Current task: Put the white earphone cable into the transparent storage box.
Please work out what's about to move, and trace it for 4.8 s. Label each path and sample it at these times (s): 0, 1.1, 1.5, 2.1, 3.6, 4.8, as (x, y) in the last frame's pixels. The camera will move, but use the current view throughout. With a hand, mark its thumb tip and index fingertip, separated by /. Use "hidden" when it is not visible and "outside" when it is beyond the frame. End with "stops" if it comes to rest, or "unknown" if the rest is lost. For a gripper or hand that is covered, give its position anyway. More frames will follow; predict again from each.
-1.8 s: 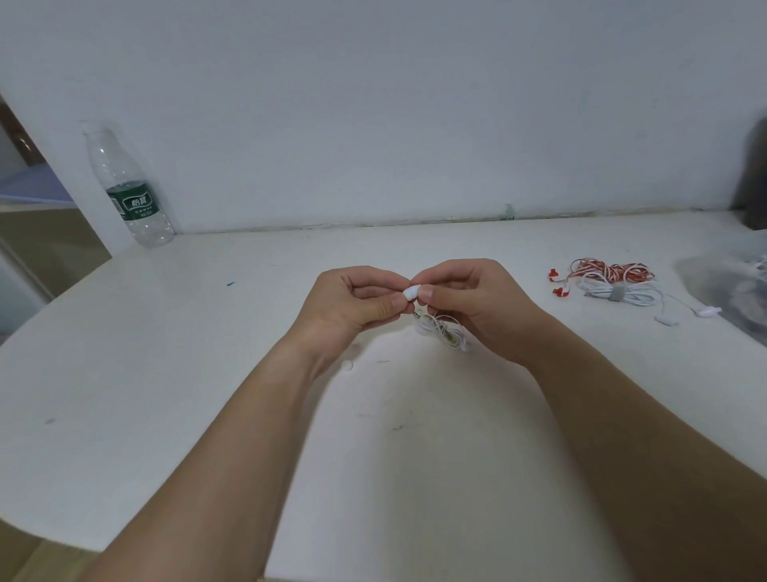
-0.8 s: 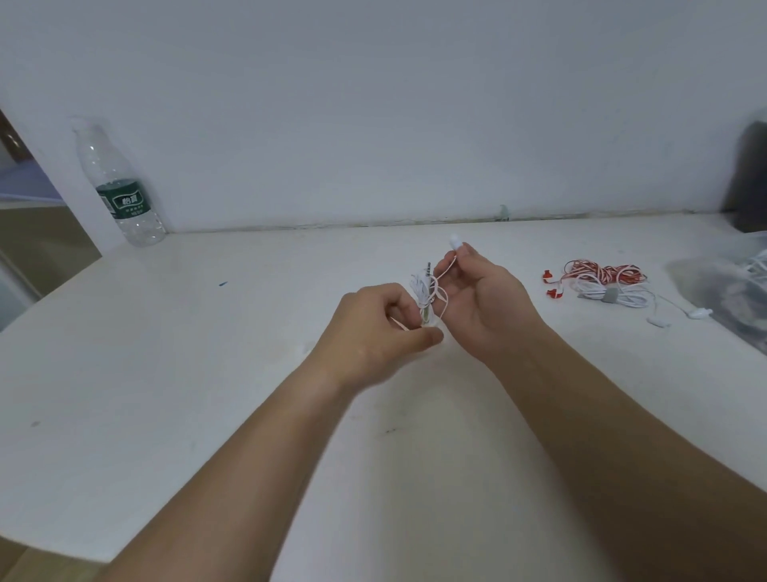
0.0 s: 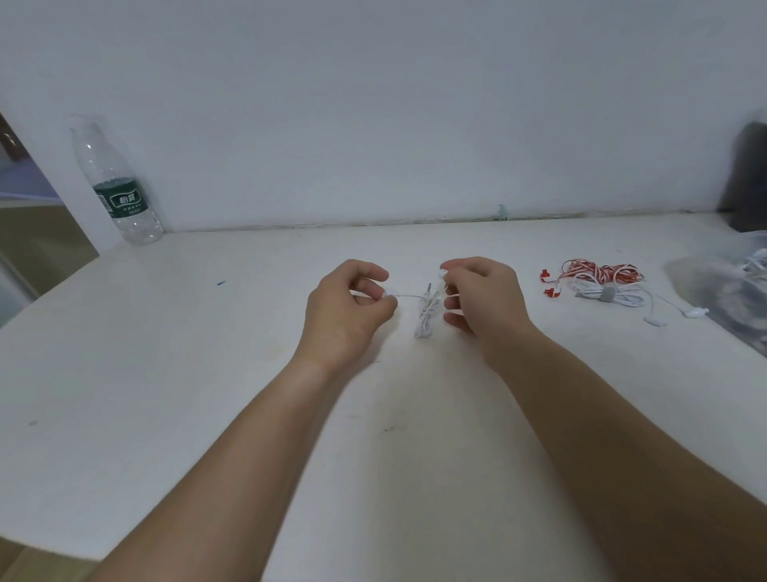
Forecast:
white earphones with greenish tie: (427, 311) (385, 330) (386, 330) (400, 333) (403, 332) (409, 338)
left hand: (389, 298)/(390, 283) (354, 352)/(345, 346) (344, 342)/(360, 338) (380, 292)/(382, 283) (383, 306)/(384, 291) (385, 303)/(387, 291)
right hand: (448, 277)/(438, 269) (388, 316)/(376, 310) (391, 312)/(385, 304) (405, 295)/(399, 289) stops

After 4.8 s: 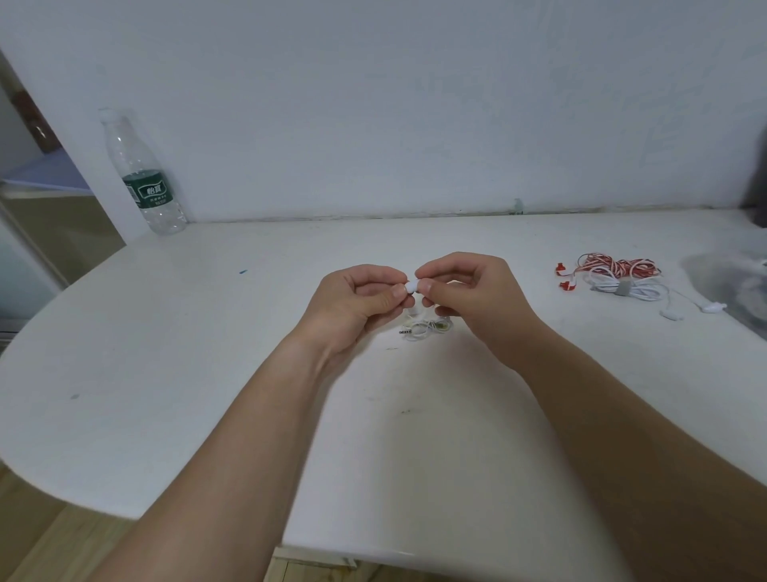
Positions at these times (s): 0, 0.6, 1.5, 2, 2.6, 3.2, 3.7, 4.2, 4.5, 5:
white earphones with greenish tie: (425, 326) (416, 323) (451, 277) outside outside hidden hidden hidden hidden hidden
white earphones with grey strap: (626, 288) (626, 288) (626, 288) hidden hidden (637, 283) (646, 240) (610, 195) (649, 169) (513, 340)
left hand: (403, 292)/(405, 280) (396, 291)/(406, 283) (447, 277)/(448, 265) outside outside (586, 272)/(605, 269) (578, 255)/(575, 262) (537, 227)/(592, 265) (580, 241)/(603, 271) (437, 272)/(448, 292)
right hand: (421, 286)/(419, 277) (429, 339)/(407, 280) (452, 289)/(454, 275) outside outside (653, 292)/(636, 266) (639, 240)/(652, 228) (607, 203)/(606, 188) (646, 178)/(644, 160) (530, 323)/(507, 326)

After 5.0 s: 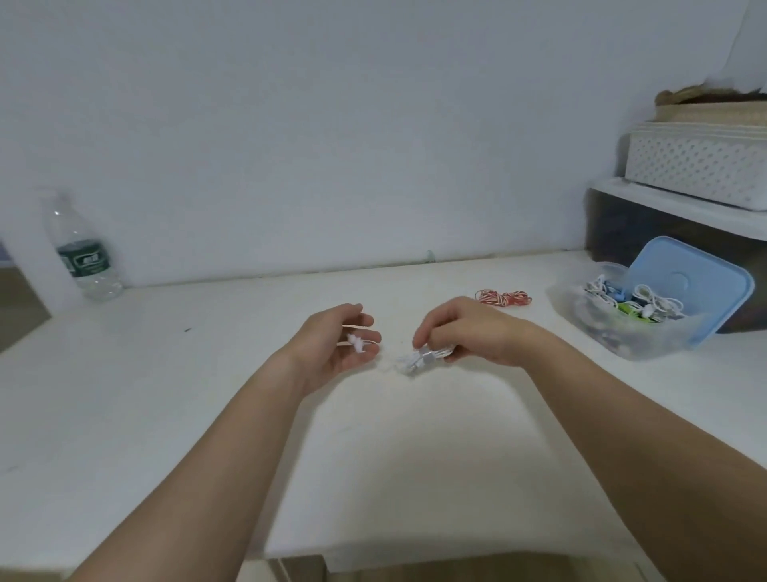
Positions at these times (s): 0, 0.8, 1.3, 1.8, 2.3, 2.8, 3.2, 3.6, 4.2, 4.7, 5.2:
white earphones with grey strap: (419, 359) (421, 381) (408, 377) (447, 348) (442, 349) (359, 342) (411, 373) stops
left hand: (361, 313)/(371, 328) (352, 323)/(376, 326) (355, 326)/(370, 315) (346, 310)/(360, 319) (310, 363)/(312, 357) (339, 329)/(338, 324) (334, 324)/(340, 313) (341, 325)/(344, 314) (340, 323)/(342, 313) (343, 327)/(346, 316) (344, 329)/(348, 317)
right hand: (433, 345)/(416, 349) (355, 337)/(355, 338) (355, 325)/(359, 313) (361, 324)/(361, 323) (358, 324)/(344, 319) (357, 326)/(350, 321) (360, 317)/(357, 312) (359, 318)/(355, 314) (360, 319)/(357, 316) stops

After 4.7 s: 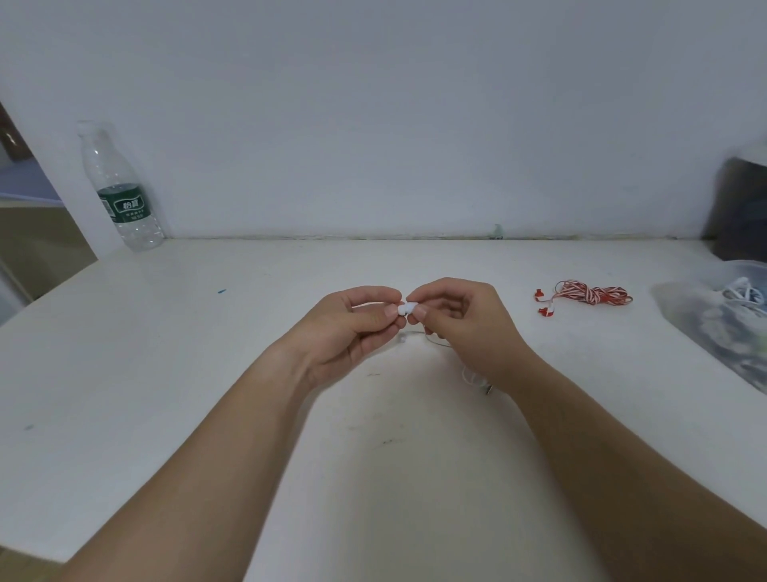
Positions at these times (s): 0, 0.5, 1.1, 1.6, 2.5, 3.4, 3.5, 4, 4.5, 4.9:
white earphones with grey strap: (475, 377) (475, 377) (477, 377) (486, 373) (411, 346) (433, 352) (441, 353) (467, 370) (473, 370) (473, 371)
left hand: (396, 313)/(399, 299) (397, 315)/(402, 301) (398, 314)/(403, 299) (401, 322)/(405, 314) (403, 323)/(404, 306) (356, 295)/(356, 298) (381, 297)/(380, 301) (391, 295)/(388, 281) (401, 295)/(401, 289) (399, 303)/(396, 290)
right hand: (416, 311)/(410, 305) (416, 312)/(413, 304) (417, 310)/(413, 303) (434, 290)/(436, 286) (407, 315)/(402, 308) (419, 305)/(414, 299) (419, 304)/(417, 298) stops

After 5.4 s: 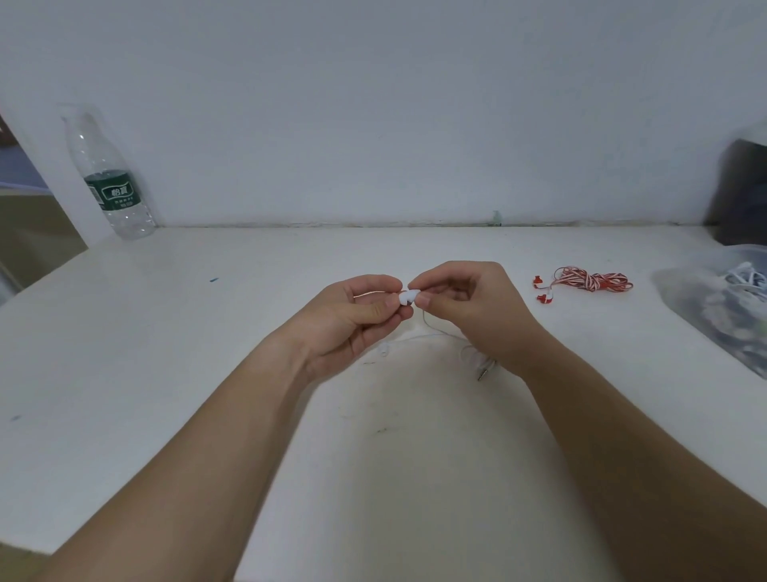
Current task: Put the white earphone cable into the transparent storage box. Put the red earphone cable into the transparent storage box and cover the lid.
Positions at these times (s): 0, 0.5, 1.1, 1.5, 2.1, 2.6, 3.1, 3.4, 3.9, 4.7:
white earphones with grey strap: (478, 360) (478, 359) (478, 354) (512, 370) (583, 368) outside outside stops
red and white earphones: (591, 281) (591, 281) (591, 281) (591, 281) (591, 281) (591, 281) (591, 281) (591, 281) (559, 275) (392, 334)
left hand: (397, 302)/(402, 288) (399, 299)/(400, 284) (410, 325)/(402, 319) (431, 342)/(431, 337) (563, 368)/(568, 366) outside (613, 248)/(636, 239) (559, 294)/(569, 269) (539, 282)/(547, 272) (372, 350)/(396, 334)
right hand: (418, 297)/(413, 289) (416, 292)/(415, 283) (433, 286)/(437, 279) (473, 281)/(467, 287) (599, 352)/(589, 341) outside outside (630, 267)/(601, 234) (568, 287)/(563, 282) (383, 345)/(376, 333)

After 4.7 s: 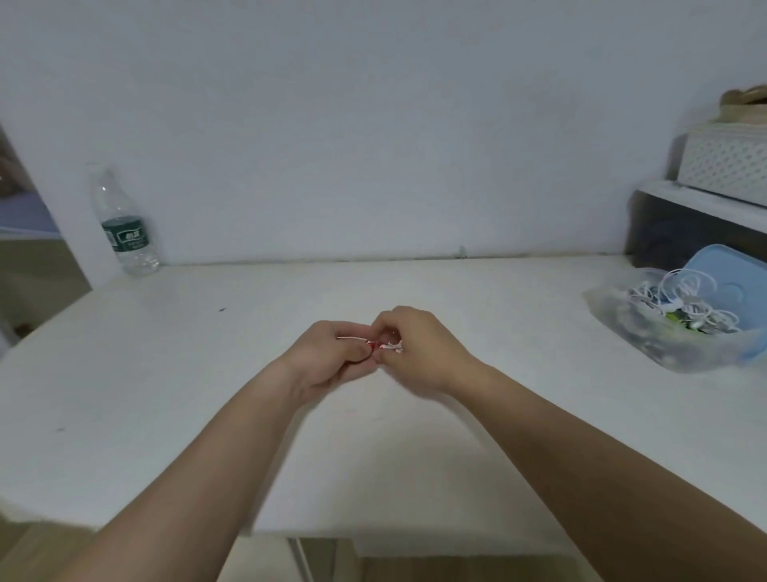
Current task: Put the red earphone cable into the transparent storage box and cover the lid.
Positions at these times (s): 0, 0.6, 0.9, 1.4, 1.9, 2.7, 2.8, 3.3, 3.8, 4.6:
red and white earphones: (381, 344) (405, 359) (400, 351) (407, 354) (428, 350) stops
left hand: (366, 357)/(384, 344) (309, 315)/(316, 309) (305, 358)/(305, 349) (306, 360)/(309, 356) (409, 307)/(408, 304) (428, 295)/(432, 287) (429, 296)/(433, 286) (425, 300)/(428, 288) (422, 310)/(429, 297) (422, 306)/(426, 297)
right hand: (375, 352)/(369, 343) (354, 311)/(364, 307) (358, 306)/(361, 301) (378, 299)/(369, 302) (434, 292)/(428, 290) (437, 295)/(433, 288) (437, 295)/(434, 287) (440, 295)/(438, 288) (439, 300)/(438, 294) (435, 304)/(432, 300)

